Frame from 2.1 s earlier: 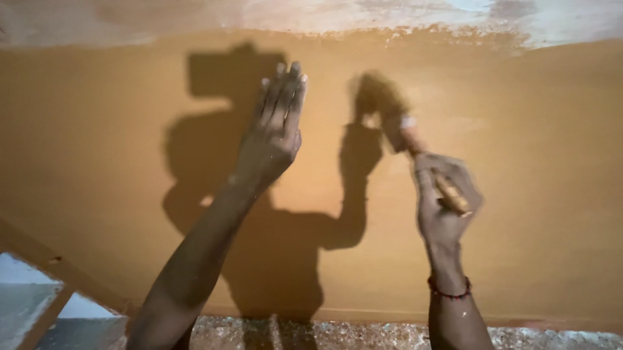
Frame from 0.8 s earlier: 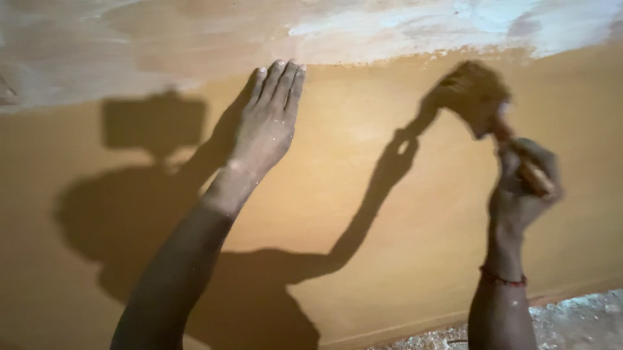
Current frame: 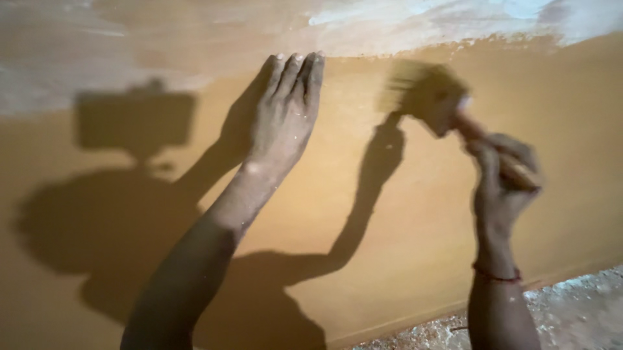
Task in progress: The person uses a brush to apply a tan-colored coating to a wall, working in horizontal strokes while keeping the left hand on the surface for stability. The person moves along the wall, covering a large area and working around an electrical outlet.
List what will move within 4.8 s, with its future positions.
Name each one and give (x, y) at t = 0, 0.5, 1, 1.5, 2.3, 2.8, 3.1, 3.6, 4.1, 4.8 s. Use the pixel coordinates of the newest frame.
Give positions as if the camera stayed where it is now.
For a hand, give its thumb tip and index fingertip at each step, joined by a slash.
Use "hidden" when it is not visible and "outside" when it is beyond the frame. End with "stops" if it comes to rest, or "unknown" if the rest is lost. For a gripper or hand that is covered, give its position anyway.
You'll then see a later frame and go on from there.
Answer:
wide paintbrush with wooden handle: (461, 119) (422, 133) (534, 143) (364, 204) (406, 211) (522, 188) (405, 202) (460, 196) (308, 220) (293, 170)
left hand: (302, 102)/(313, 53) (307, 104)/(317, 56) (290, 125)/(302, 79) (292, 131)/(313, 80) (309, 149)/(331, 102) (301, 158)/(321, 108) (278, 148)/(300, 101) (222, 132)/(229, 84) (224, 144)/(234, 89) (163, 149)/(155, 93)
right hand: (482, 149)/(487, 148) (441, 168)/(445, 169) (538, 162)/(543, 165) (392, 222)/(396, 220) (424, 234)/(429, 229) (519, 210)/(522, 212) (410, 226)/(413, 231) (465, 220)/(467, 221) (340, 233)/(344, 233) (308, 197)/(314, 203)

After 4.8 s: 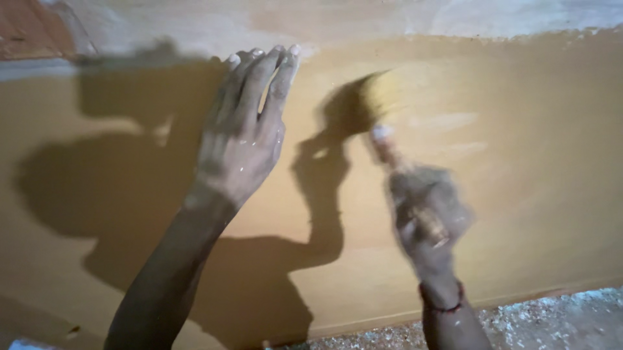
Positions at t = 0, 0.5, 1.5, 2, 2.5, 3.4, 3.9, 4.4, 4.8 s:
wide paintbrush with wooden handle: (388, 151) (527, 133) (552, 162) (337, 213) (535, 201) (504, 216) (287, 218) (394, 159) (185, 178)
left hand: (269, 115)/(286, 52) (229, 113)/(242, 54) (236, 143)/(244, 83) (263, 151)/(269, 93) (286, 176)/(293, 116) (262, 174)/(259, 115) (173, 156)/(139, 87) (127, 151)/(100, 86) (47, 140)/outside
right hand: (402, 180)/(409, 187) (519, 158)/(517, 161) (540, 181)/(549, 189) (363, 239)/(367, 236) (530, 223)/(530, 224) (502, 239)/(504, 241) (311, 242)/(315, 245) (395, 192)/(393, 193) (216, 206)/(218, 211)

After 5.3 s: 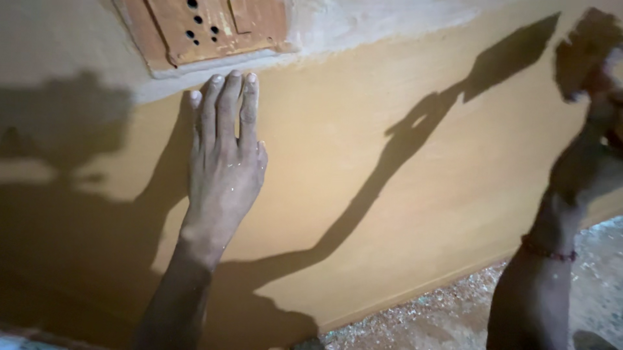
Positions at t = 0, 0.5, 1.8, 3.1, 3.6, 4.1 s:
wide paintbrush with wooden handle: (596, 80) (399, 143) (546, 169) (438, 196) outside (366, 203)
left hand: (252, 141)/(250, 79) (263, 143)/(259, 87) (309, 151)/(318, 101) (345, 161)/(334, 103) (350, 166)/(332, 104) (286, 156)/(257, 100)
right hand: (581, 98)/(577, 107) (439, 167)/(453, 170) (535, 194)/(539, 197) (472, 226)/(476, 217) outside (400, 230)/(404, 221)

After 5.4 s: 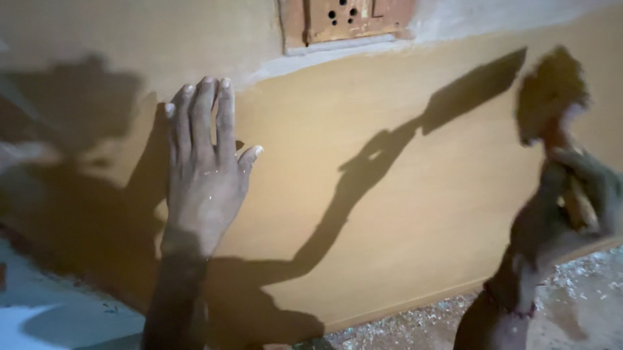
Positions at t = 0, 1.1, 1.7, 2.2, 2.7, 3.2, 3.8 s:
wide paintbrush with wooden handle: (557, 134) (468, 152) (573, 196) (360, 262) (581, 197) (486, 200) (474, 174)
left hand: (258, 152)/(223, 86) (259, 167)/(234, 109) (294, 188)/(281, 129) (334, 182)/(322, 129) (361, 189)/(357, 133) (415, 187)/(421, 128) (396, 189)/(393, 130)
right hand: (542, 172)/(542, 166) (472, 185)/(471, 192) (557, 227)/(560, 226) (400, 292)/(396, 280) (573, 223)/(575, 225) (510, 232)/(512, 227) (496, 204)/(501, 205)

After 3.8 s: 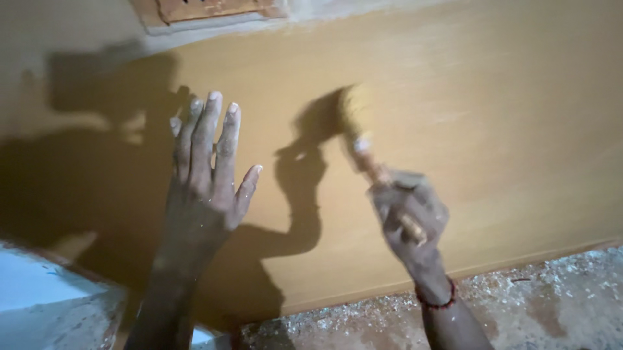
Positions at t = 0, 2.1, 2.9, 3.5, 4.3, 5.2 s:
wide paintbrush with wooden handle: (366, 159) (22, 169) (344, 180) (288, 200) (274, 217) (294, 193)
left hand: (258, 171)/(229, 111) outside (84, 176)/(18, 124) (97, 176)/(39, 124) (100, 179)/(34, 126) (96, 160)/(32, 103)
right hand: (385, 190)/(389, 191) (51, 220)/(61, 210) (344, 202)/(345, 205) (296, 232)/(298, 233) (276, 246)/(279, 243) (306, 225)/(306, 223)

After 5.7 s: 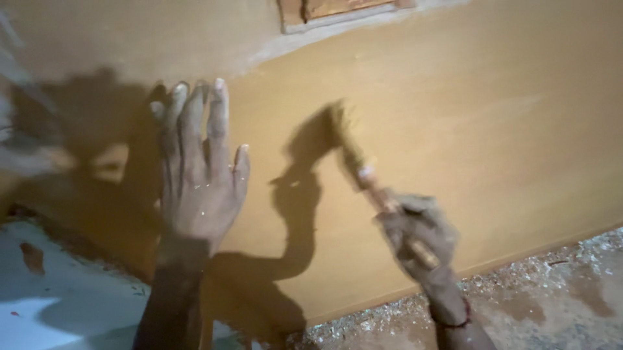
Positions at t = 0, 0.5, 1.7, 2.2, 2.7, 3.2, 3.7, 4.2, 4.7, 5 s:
wide paintbrush with wooden handle: (372, 187) outside (552, 124) outside (515, 178) outside (605, 140) outside outside outside
left hand: (244, 149)/(212, 90) (264, 143)/(246, 76) (425, 155)/(445, 87) (461, 141)/(476, 77) (510, 116)/(531, 57) (527, 97)/(548, 38) (580, 52)/outside (585, 40)/outside (617, 23)/outside (591, 35)/outside
right hand: (394, 221)/(396, 221) (601, 141)/(601, 143) (558, 157)/(568, 158) outside (560, 217)/(554, 198) outside outside outside outside outside

